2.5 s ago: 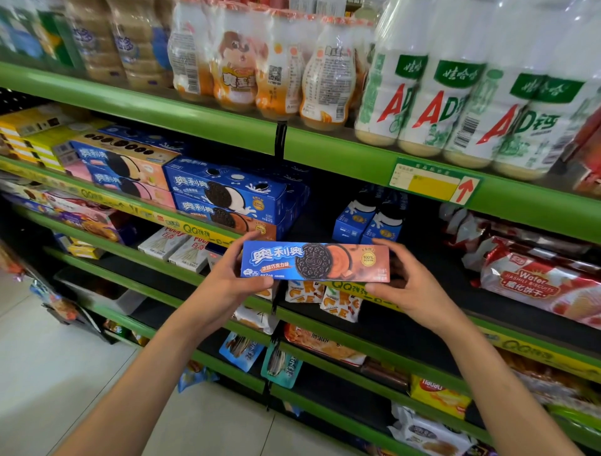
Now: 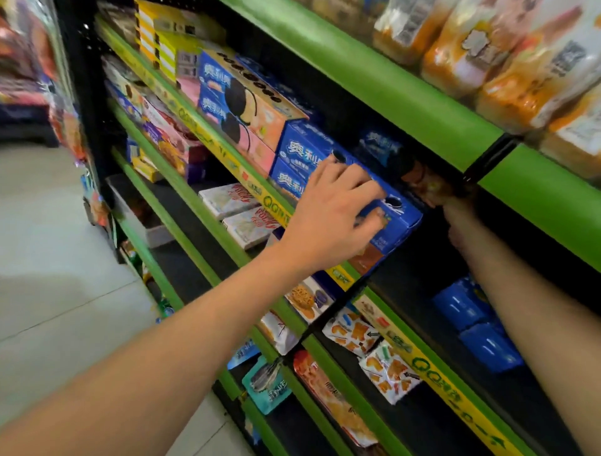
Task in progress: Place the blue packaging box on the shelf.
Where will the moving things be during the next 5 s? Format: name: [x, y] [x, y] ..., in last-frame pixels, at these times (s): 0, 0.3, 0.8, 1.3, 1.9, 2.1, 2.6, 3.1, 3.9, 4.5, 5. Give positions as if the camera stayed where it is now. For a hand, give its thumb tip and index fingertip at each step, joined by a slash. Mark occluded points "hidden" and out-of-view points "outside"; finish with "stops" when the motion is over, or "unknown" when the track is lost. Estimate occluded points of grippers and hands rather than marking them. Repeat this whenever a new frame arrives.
blue and brown chocolate Oreo box: [402, 165] [406, 164] [408, 169] [419, 169] hidden hidden hidden hidden hidden hidden hidden
blue original Oreo box: [465, 301] [465, 301] [465, 301] [465, 301] [468, 317] [462, 314] [463, 326] [521, 342] [447, 395] [442, 407] [430, 390]
blue original Oreo box: [493, 343] [493, 343] [493, 343] [493, 343] [531, 361] [523, 350] [575, 382] [593, 367] [491, 361] [483, 361] [479, 357]
left hand: [378, 206]/[372, 198] [378, 205]/[373, 199] [375, 205]/[374, 197] [377, 202]/[376, 197] [480, 301]/[454, 274] [479, 278]/[440, 246] [491, 285]/[452, 252] [524, 259]/[536, 259] [413, 341]/[406, 331] [400, 353]/[396, 344] [393, 345]/[390, 320]
right hand: [425, 197]/[433, 182] [426, 187]/[435, 184] [427, 195]/[439, 195] [451, 230]/[456, 223] [550, 394]/[540, 338] [517, 404]/[536, 372] [590, 430]/outside outside [591, 438]/[592, 408] [592, 444]/[596, 415] [592, 452]/[591, 410]

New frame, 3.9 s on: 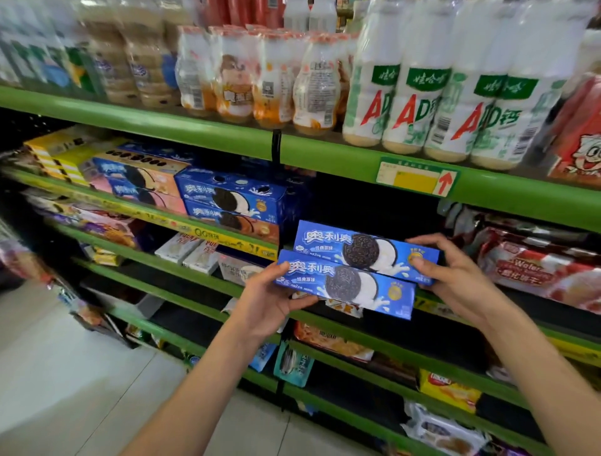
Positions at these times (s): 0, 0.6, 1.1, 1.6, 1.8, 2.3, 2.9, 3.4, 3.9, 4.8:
blue original Oreo box: [346, 285] [342, 293] [336, 289] [333, 290] [332, 296] [327, 295] [325, 294] [343, 271] [379, 245] [386, 242]
blue original Oreo box: [366, 252] [359, 255] [353, 254] [351, 255] [355, 253] [348, 248] [351, 244] [382, 218] [385, 219] [388, 218]
left hand: [296, 265]/[303, 263] [292, 276]/[293, 273] [286, 274]/[294, 262] [284, 290]/[287, 261] [273, 311]/[284, 265] [268, 311]/[277, 267] [270, 305]/[274, 265] [290, 282]/[294, 248] [330, 247]/[326, 221] [351, 240]/[346, 206]
right hand: [412, 262]/[410, 246] [410, 264]/[405, 248] [407, 268]/[400, 247] [405, 281]/[393, 235] [408, 280]/[406, 233] [397, 275]/[403, 233] [398, 274]/[405, 230] [418, 243]/[426, 206] [439, 244]/[419, 219] [417, 227]/[418, 211]

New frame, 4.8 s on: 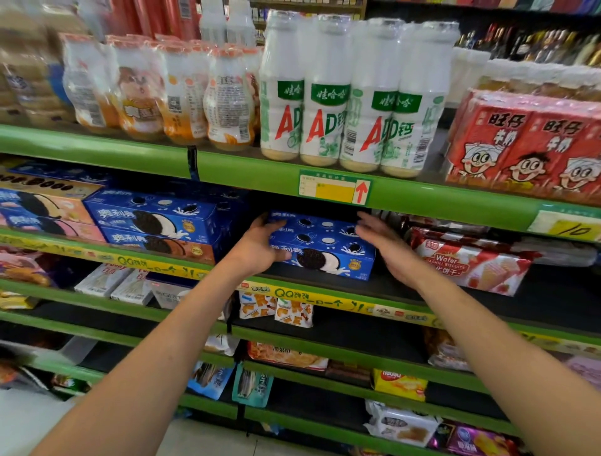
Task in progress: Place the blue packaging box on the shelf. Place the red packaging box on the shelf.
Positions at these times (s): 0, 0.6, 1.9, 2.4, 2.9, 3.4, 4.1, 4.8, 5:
blue original Oreo box: [321, 252] [316, 253] [207, 210] [180, 201] [181, 201] [171, 194] [171, 194] hidden hidden
blue original Oreo box: [324, 227] [321, 229] [222, 191] [198, 187] [197, 187] [184, 179] [176, 185] hidden hidden
left hand: [290, 252]/[283, 218] [286, 251]/[282, 219] [180, 239]/[179, 206] [177, 239]/[180, 205] [177, 241]/[180, 205] [178, 241]/[180, 204] [173, 243]/[170, 214] outside outside
right hand: [350, 233]/[352, 218] [345, 272]/[349, 222] [228, 221]/[244, 185] [217, 229]/[221, 186] [242, 225]/[233, 189] [227, 218]/[229, 187] [242, 240]/[234, 228] outside outside

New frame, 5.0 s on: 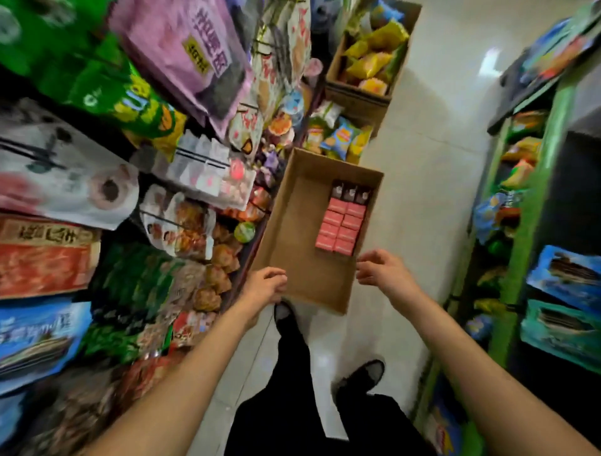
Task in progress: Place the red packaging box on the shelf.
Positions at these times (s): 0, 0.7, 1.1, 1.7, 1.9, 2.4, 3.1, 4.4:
red Orion choco pie box: [325, 243] [325, 243] [325, 243] [328, 245] [326, 240] [320, 215] outside hidden
red Orion choco pie box: [344, 247] [344, 247] [344, 247] [338, 252] [337, 246] [354, 230] outside hidden
red Orion choco pie box: [329, 229] [329, 229] [329, 229] [329, 232] [327, 228] [368, 247] outside hidden
red Orion choco pie box: [347, 234] [347, 234] [347, 234] [347, 237] [345, 231] [388, 258] outside hidden
left hand: [284, 280]/[286, 277] [309, 252]/[308, 241] [318, 249]/[330, 228] [326, 256]/[335, 229] [324, 251]/[331, 225] [322, 212]/[337, 209] outside unknown
right hand: [360, 270]/[358, 265] [340, 251]/[341, 236] [335, 255]/[341, 230] [335, 260]/[341, 231] [334, 255]/[336, 227] [350, 218]/[335, 206] unknown

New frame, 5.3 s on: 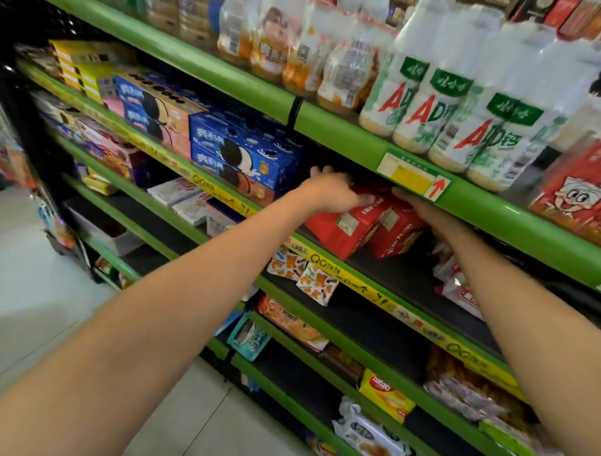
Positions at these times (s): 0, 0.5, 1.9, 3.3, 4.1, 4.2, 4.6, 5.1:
red Orion choco pie box: [343, 228] [340, 219] [345, 203] [341, 223] [324, 200] [306, 205] [277, 218] [295, 226]
red Orion choco pie box: [383, 241] [376, 236] [377, 234] [388, 250] [414, 251] [428, 265] [427, 287] [422, 284]
red Orion choco pie box: hidden hidden [370, 185] [367, 186] [355, 188] stops
red Orion choco pie box: hidden hidden [409, 201] [412, 206] [396, 211] stops
left hand: [374, 198]/[347, 176] [336, 201]/[339, 200] [359, 155]/[368, 169] [340, 230]/[338, 192] [322, 215]/[318, 175] [301, 219]/[297, 182] [274, 227]/[268, 206] [290, 231]/[286, 209]

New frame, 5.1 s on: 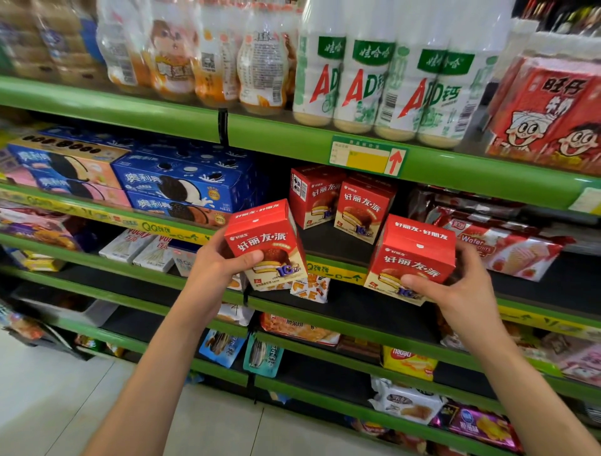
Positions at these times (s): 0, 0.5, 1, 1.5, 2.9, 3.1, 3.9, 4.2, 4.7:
red Orion choco pie box: [267, 244] [291, 204] [260, 231] [249, 236] [305, 290] [306, 290] [309, 296] [312, 295] [304, 250]
red Orion choco pie box: [411, 260] [383, 225] [412, 249] [410, 251] [366, 305] [368, 304] [369, 309] [373, 308] [379, 264]
left hand: [264, 254]/[252, 229] [297, 216]/[265, 183] [263, 248]/[244, 218] [248, 248]/[233, 227] [293, 264]/[300, 271] [277, 258]/[302, 275] [277, 266]/[304, 281] [282, 265]/[305, 280] [308, 254]/[297, 221]
right hand: [401, 281]/[437, 237] [371, 240]/[409, 206] [403, 270]/[440, 230] [404, 267]/[439, 233] [374, 289]/[371, 281] [397, 281]/[364, 289] [399, 287]/[367, 292] [402, 287]/[372, 294] [379, 269]/[393, 231]

